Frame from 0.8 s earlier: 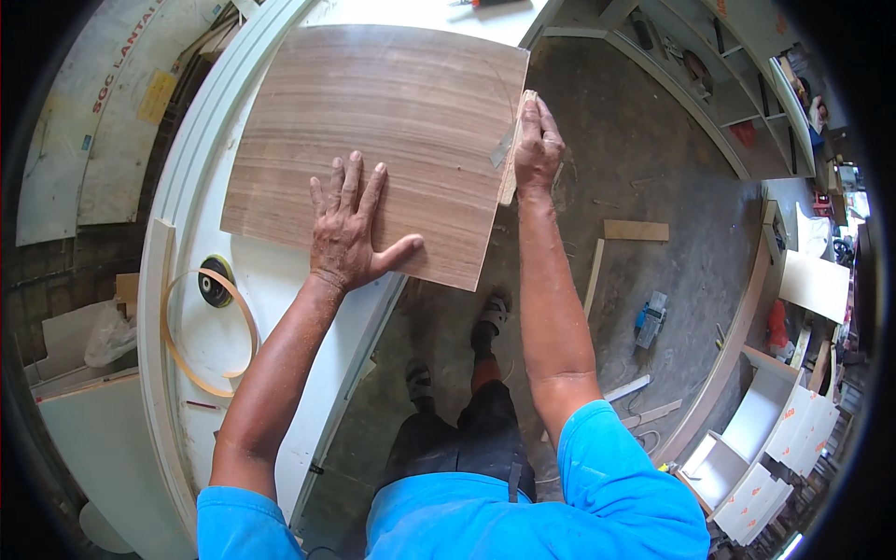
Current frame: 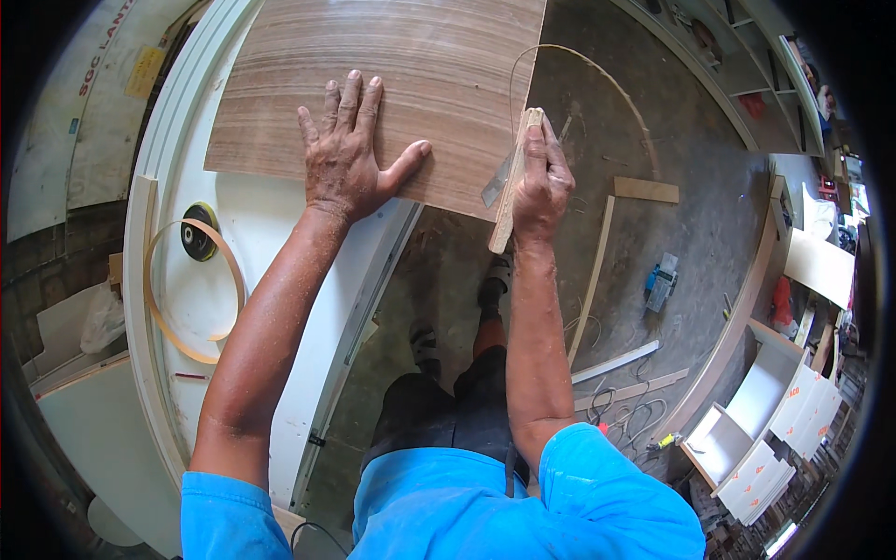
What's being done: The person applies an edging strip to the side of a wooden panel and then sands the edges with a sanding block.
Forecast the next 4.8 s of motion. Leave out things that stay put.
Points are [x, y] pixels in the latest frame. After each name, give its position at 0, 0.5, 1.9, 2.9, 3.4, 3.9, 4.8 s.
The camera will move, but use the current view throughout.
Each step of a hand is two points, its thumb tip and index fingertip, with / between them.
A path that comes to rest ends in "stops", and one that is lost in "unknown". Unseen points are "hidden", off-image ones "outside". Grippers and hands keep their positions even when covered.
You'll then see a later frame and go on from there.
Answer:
square wood-grain panel: [378, 87] [378, 72] outside [368, 57] [373, 4] [376, 21] [351, 55]
wooden trimming block with blade: [512, 182] [485, 311] [666, 131] outside stops
thin edging offcut strip: [599, 67] [482, 311] hidden hidden hidden hidden hidden
left hand: [422, 145]/[377, 78] [425, 136]/[369, 72] [536, 155]/[516, 153] [476, 211]/[462, 231] [472, 208]/[466, 224] [475, 194]/[475, 215] [566, 314]/[571, 310]
right hand: [538, 130]/[540, 114] [503, 252]/[511, 225] [675, 116]/[658, 117] outside outside outside outside

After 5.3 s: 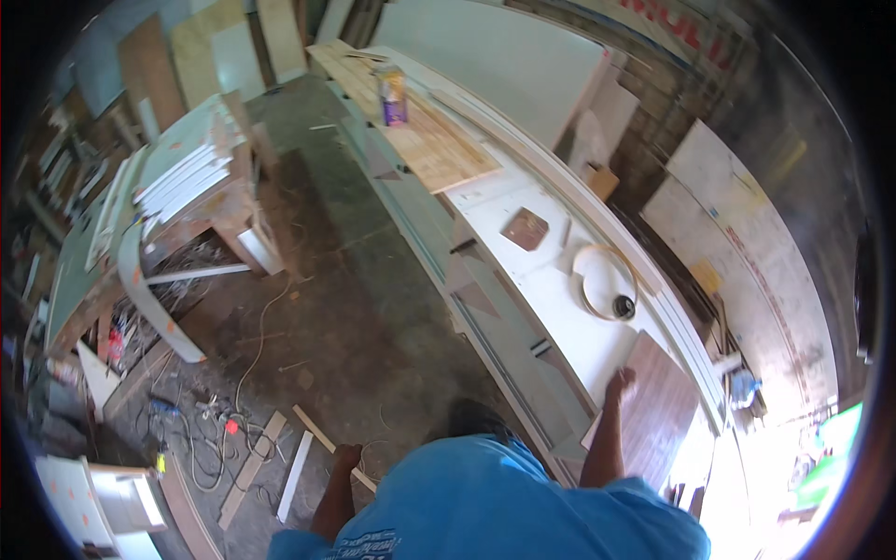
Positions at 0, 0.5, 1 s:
flat brown sanding pad: [525, 228] [552, 231] [562, 234]
left hand: [375, 448]/[368, 450] [349, 412]/[347, 416] [351, 329]/[347, 334]
right hand: [631, 368]/[636, 368] [548, 256]/[562, 268] [562, 256]/[566, 259]

